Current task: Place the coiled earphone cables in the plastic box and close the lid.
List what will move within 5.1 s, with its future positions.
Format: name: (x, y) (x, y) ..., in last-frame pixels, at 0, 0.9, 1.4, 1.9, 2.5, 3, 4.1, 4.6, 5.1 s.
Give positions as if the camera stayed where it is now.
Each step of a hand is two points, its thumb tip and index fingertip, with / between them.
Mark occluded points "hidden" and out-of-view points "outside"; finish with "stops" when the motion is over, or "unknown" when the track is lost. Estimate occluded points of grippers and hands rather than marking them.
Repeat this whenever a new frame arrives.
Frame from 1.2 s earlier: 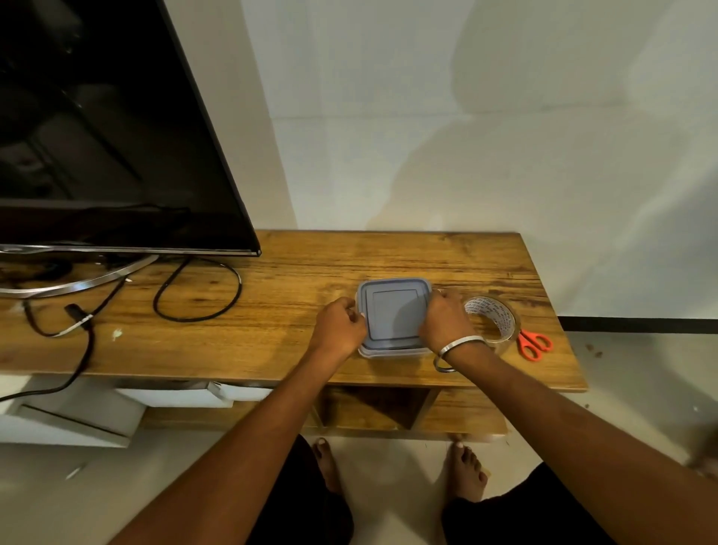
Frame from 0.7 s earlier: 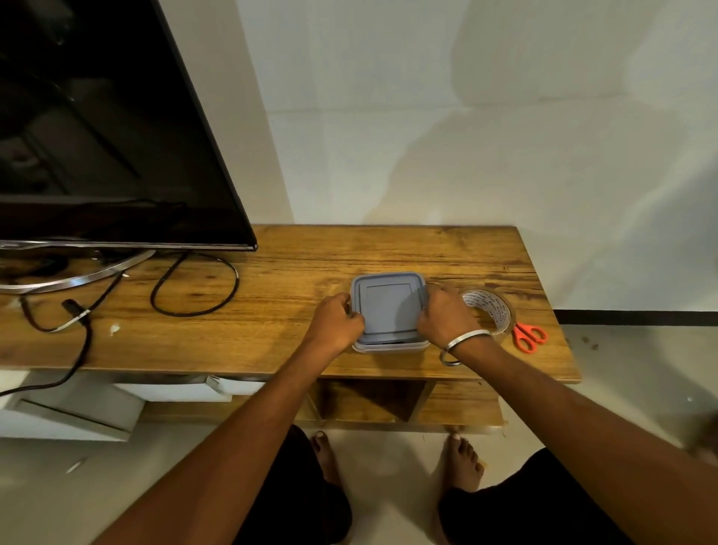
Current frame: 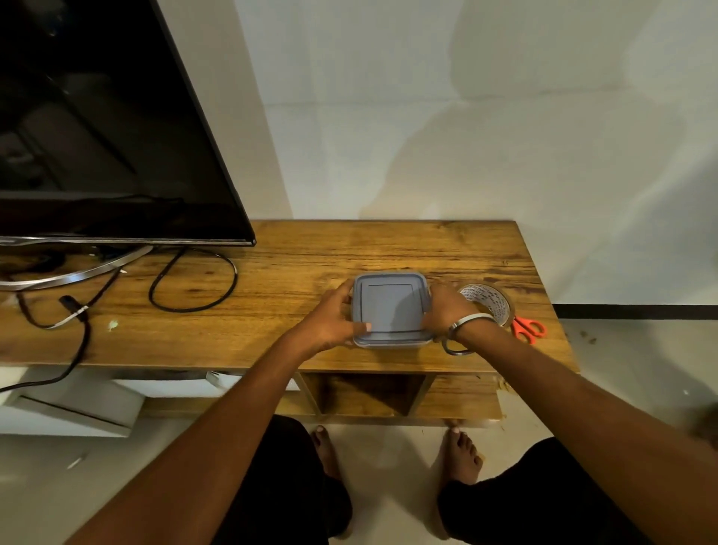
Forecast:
plastic box with grey-blue lid: (392, 308) (384, 306) (382, 296) (423, 254) (486, 236) stops
roll of brown packing tape: (484, 309) (484, 309) (484, 309) (484, 309) (484, 309) (485, 309) (513, 294) (517, 315) (520, 307)
orange-handled scissors: (525, 327) (525, 327) (525, 327) (525, 327) (525, 327) (523, 322) hidden hidden (436, 311)
left hand: (372, 330)/(363, 277) (364, 335)/(355, 281) (354, 308)/(346, 274) (393, 265)/(381, 250) (458, 241)/(438, 230) (479, 307)/(434, 295) (501, 295)/(475, 269) (498, 309)/(475, 288) (441, 319)/(445, 305)
right hand: (423, 318)/(425, 305) (419, 321)/(411, 292) (414, 302)/(410, 288) (455, 258)/(457, 250) (519, 245)/(522, 240) (513, 323)/(518, 307) unknown

